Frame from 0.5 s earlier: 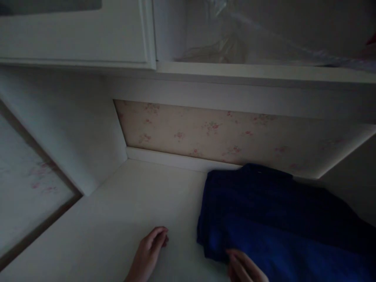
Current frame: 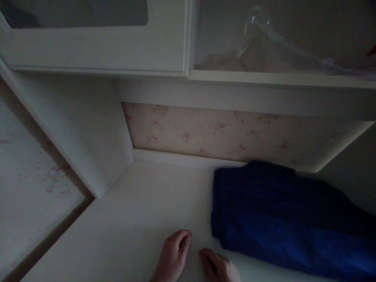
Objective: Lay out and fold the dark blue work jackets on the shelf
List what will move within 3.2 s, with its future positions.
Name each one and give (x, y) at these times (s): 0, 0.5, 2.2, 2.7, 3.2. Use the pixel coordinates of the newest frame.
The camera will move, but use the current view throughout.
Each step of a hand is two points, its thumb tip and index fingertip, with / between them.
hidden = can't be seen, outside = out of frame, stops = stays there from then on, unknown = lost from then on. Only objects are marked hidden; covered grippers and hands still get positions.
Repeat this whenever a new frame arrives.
dark blue work jacket: (282, 219) (282, 219) (282, 219) (296, 237) (215, 261)
left hand: (190, 236)/(193, 239) (191, 237)/(194, 241) (215, 252)/(221, 245) (206, 250)/(224, 247) (140, 245)/(136, 229)
right hand: (204, 254)/(199, 255) (203, 256)/(199, 257) (221, 264)/(213, 258) unknown

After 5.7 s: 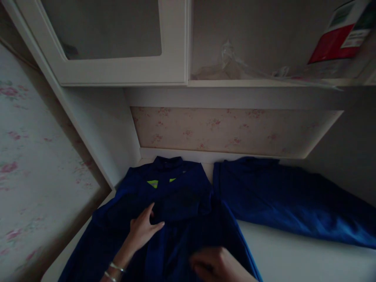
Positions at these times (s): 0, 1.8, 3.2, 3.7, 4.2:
dark blue work jacket: (162, 227) (170, 215) (169, 207) (146, 201) (146, 201)
dark blue work jacket: (285, 197) (285, 197) (283, 180) (233, 221) (238, 214)

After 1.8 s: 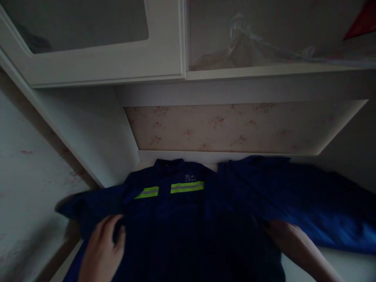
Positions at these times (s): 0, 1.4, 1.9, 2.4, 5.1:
dark blue work jacket: (173, 231) (171, 227) (143, 220) stops
dark blue work jacket: (294, 200) (306, 193) (242, 230) (249, 227) (164, 249)
right hand: (262, 226)/(268, 235) (289, 174)/(277, 160) (309, 208)/(322, 206) (302, 208)/(300, 209) outside

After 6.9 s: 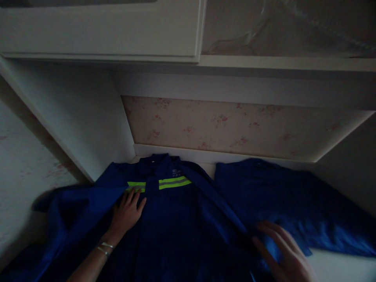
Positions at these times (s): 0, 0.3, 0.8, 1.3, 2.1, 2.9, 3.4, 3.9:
dark blue work jacket: (164, 227) (163, 223) (152, 206) (159, 210) (192, 247) (223, 262) stops
dark blue work jacket: (288, 204) (288, 204) (288, 204) (288, 204) (288, 204) (318, 189) (267, 233) (277, 222)
left hand: (144, 200)/(141, 191) (145, 198)/(143, 188) (145, 200)/(142, 190) (152, 198)/(150, 187) (220, 215)/(213, 197) (236, 224)/(227, 201) (218, 209)/(216, 204) (200, 193)/(198, 176)

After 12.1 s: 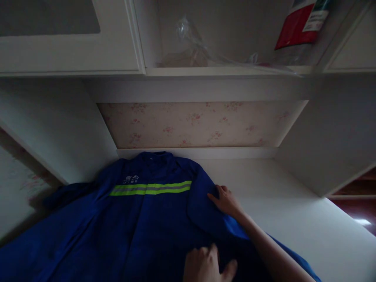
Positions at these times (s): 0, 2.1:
right hand: (210, 193)/(214, 186) (224, 277)/(188, 258)

